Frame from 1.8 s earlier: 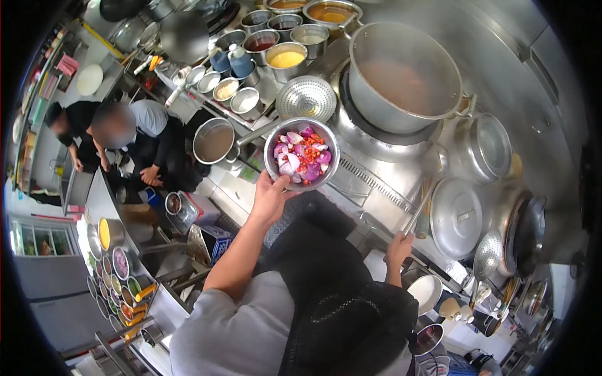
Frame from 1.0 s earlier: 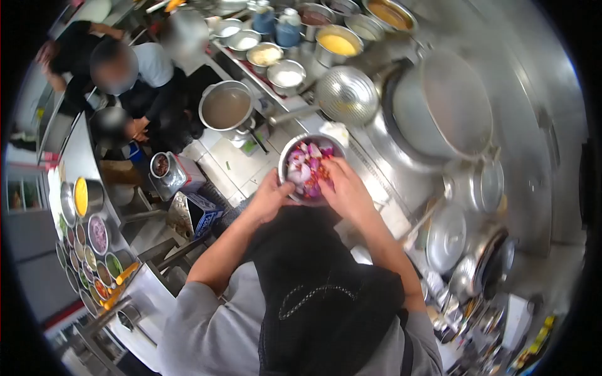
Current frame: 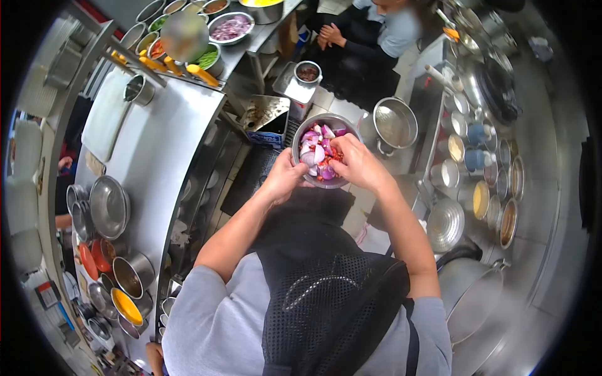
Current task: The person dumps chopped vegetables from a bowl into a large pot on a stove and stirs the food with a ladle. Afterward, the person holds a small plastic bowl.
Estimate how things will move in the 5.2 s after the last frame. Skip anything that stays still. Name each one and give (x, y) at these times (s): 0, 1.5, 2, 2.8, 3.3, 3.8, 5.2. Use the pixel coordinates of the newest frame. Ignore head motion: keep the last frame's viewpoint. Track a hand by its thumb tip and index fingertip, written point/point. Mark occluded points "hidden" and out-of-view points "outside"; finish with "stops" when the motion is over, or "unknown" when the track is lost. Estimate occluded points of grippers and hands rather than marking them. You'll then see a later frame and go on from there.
small steel bowl: (325, 150) outside (158, 2) (168, 0) outside (162, 0) outside
left hand: (309, 164)/(310, 152) (164, 11)/(162, 9) (158, 16)/(155, 16) (168, 13)/(166, 13) (170, 9)/(167, 9) (164, 13)/(160, 13) (155, 17)/(151, 16)
right hand: (332, 162)/(334, 146) outside outside (170, 3)/outside outside outside outside

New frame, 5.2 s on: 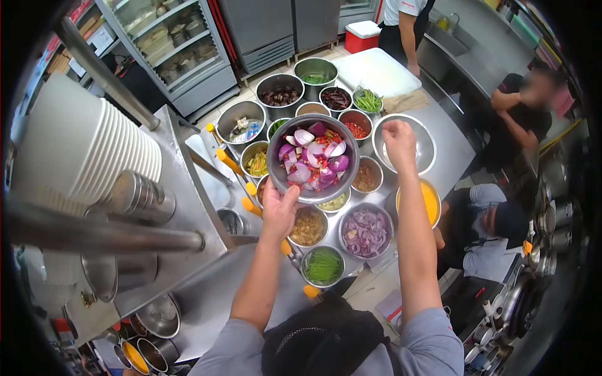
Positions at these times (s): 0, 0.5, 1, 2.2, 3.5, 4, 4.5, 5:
small steel bowl: (312, 158) (351, 264) (391, 350) outside outside stops
left hand: (295, 187)/(288, 169) (330, 298)/(323, 275) (373, 354)/(382, 344) outside outside outside outside outside
right hand: (387, 130)/(386, 126) (435, 292)/(437, 291) outside outside unknown

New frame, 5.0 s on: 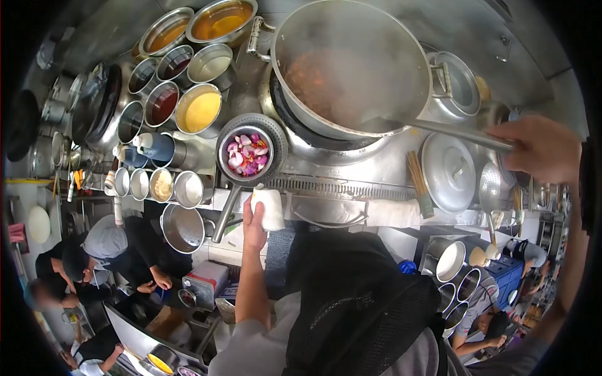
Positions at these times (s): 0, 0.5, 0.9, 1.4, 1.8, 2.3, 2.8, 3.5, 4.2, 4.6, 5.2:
long-handled steel ladle: (442, 130) (399, 98) (393, 87) (405, 88) (423, 113) (415, 101) (384, 93) (440, 123) (403, 70) (380, 102) (429, 107)
left hand: (259, 203)/(257, 193) (251, 208)/(250, 197) (253, 207)/(254, 198) (268, 197)/(269, 186) (270, 210)/(261, 200) (277, 215)/(262, 198) (278, 213)/(262, 197) (279, 215)/(263, 197) (276, 216)/(261, 197) stops
right hand: (517, 168)/(501, 140) (442, 152)/(437, 126) (426, 116)/(419, 113) (460, 132)/(441, 104) (497, 146)/(477, 117) (454, 130)/(444, 103) (427, 118)/(416, 93) (514, 154)/(498, 125) (444, 122)/(439, 108) (434, 150)/(424, 123) (491, 136)/(471, 110)

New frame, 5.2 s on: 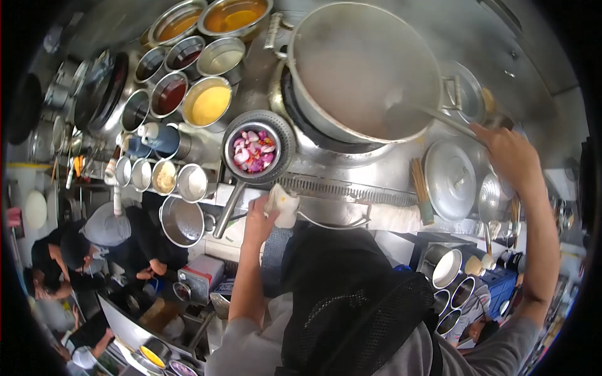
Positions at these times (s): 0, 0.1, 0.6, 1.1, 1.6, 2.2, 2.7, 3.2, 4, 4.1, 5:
small steel bowl: (253, 150) (253, 150) (253, 150) (254, 153) (249, 160) (246, 160) (250, 163) (240, 164) (233, 160) (233, 160) (256, 109)
long-handled steel ladle: (442, 118) (435, 111) (441, 112) (440, 129) (420, 145) (417, 140) (208, 32) (210, 38) outside outside (459, 137)
left hand: (277, 212)/(266, 196) (264, 198)/(252, 187) (236, 160)/(226, 157) (244, 170)/(234, 171) (233, 181)/(229, 179) (225, 179)/(222, 174) (227, 182)/(223, 176) (219, 186)/(215, 184) (213, 184)/(211, 178) (213, 185)/(211, 178) (216, 142)/(221, 124)
right hand: (497, 151)/(480, 124) (472, 142)/(458, 118) (474, 203)/(479, 177) (449, 211)/(462, 190) (474, 195)/(471, 166) (403, 217)/(421, 199) (207, 72)/(222, 53) (209, 58)/(213, 58) (209, 7)/(212, 11) outside/(229, 1) (481, 205)/(477, 172)

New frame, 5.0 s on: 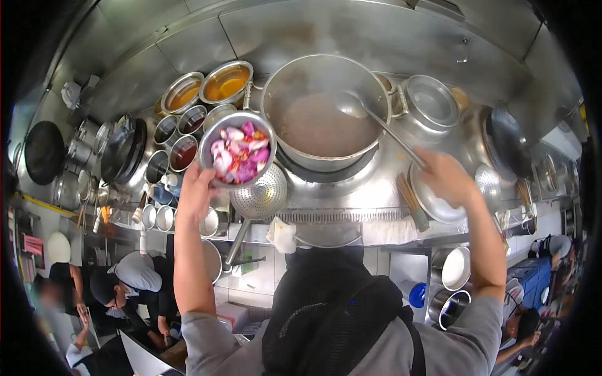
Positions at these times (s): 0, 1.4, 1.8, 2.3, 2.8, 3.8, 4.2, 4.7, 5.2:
small steel bowl: (237, 149) (317, 76) (266, 83) (192, 305) outside hidden hidden hidden hidden
long-handled steel ladle: (386, 130) (422, 132) (401, 128) (342, 149) (403, 146) (363, 149) (391, 131) (325, 137) (358, 130)
white folded cloth: (281, 234) (281, 234) (281, 234) (281, 234) (281, 234) (285, 233) (253, 221) (237, 126) (249, 102)
left hand: (213, 171)/(216, 161) (300, 94)/(301, 83) (253, 107)/(246, 102) (204, 320)/(205, 317) outside (285, 230)/(272, 220) (242, 216)/(253, 206) (218, 122)/(222, 115) (252, 97)/(234, 93)
right hand: (428, 176)/(418, 152) (475, 186)/(459, 160) (447, 186)/(440, 157) (367, 165)/(354, 144) (478, 171)/(446, 141) (379, 165)/(366, 144) (422, 153)/(406, 129) (333, 152)/(332, 135) (433, 152)/(400, 126)

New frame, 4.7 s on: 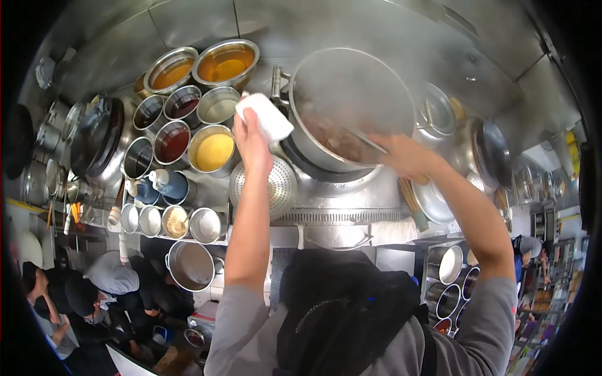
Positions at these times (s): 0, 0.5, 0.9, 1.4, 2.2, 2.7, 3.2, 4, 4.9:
long-handled steel ladle: (372, 144) (423, 148) (418, 139) (378, 135) (438, 145) (396, 153) (415, 162) (413, 165) (424, 198)
white folded cloth: (266, 118) (280, 90) (280, 89) (281, 90) (282, 93) (286, 92) (281, 94) (269, 133) (264, 211)
large two-handled stockpot: (351, 109) (351, 110) (350, 110) (350, 109) (350, 110) (352, 116) (350, 116) (352, 123) (352, 123)
left hand: (246, 109)/(246, 101) (287, 85)/(260, 76) (289, 88)/(261, 81) (290, 86)/(264, 82) (291, 92)/(267, 84) (297, 95)/(272, 87) (292, 86)/(267, 86) (283, 111)/(258, 117) (254, 197)/(271, 194)
right hand: (383, 162)/(376, 142) (488, 183)/(467, 155) (461, 152)/(440, 141) (400, 153)/(385, 130) (502, 163)/(478, 142) (436, 182)/(421, 160) (449, 209)/(443, 185) (430, 223)/(436, 203) (411, 238)/(422, 225)

